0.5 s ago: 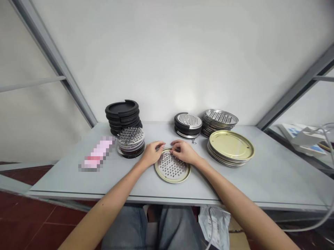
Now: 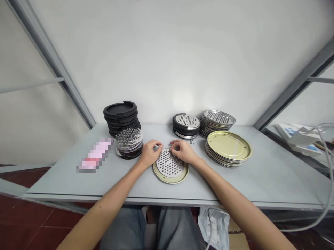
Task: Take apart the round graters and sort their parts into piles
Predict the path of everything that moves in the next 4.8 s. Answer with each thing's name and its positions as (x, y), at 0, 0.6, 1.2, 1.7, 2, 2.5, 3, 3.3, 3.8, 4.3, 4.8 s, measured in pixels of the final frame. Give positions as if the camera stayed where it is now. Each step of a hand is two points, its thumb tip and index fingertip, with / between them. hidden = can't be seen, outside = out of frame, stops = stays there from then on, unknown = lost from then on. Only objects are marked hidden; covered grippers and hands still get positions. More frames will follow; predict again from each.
silver perforated grater disc: (170, 162) (173, 150) (172, 149) (173, 143) (161, 136) (129, 131) (131, 135) stops
gold round metal lid: (171, 167) (171, 167) (171, 167) (171, 167) (171, 167) (171, 167) (171, 167) (171, 167) (171, 167) (173, 159) (189, 141)
left hand: (161, 146)/(163, 147) (172, 164)/(168, 138) (170, 162)/(167, 137) (179, 159)/(172, 129) (168, 150)/(160, 120) (144, 138)/(130, 121) (145, 139)/(130, 126) (144, 138)/(130, 126) (151, 144)/(146, 130) (169, 179)/(169, 148) (169, 171)/(165, 143)
right hand: (171, 149)/(172, 152) (177, 137)/(177, 140) (180, 137)/(179, 134) (182, 136)/(180, 130) (183, 133)/(180, 131) (179, 134)/(176, 136) (175, 139)/(172, 140) (175, 139)/(172, 140) (176, 140)/(172, 141) (178, 145)/(174, 142) (203, 130)/(203, 129)

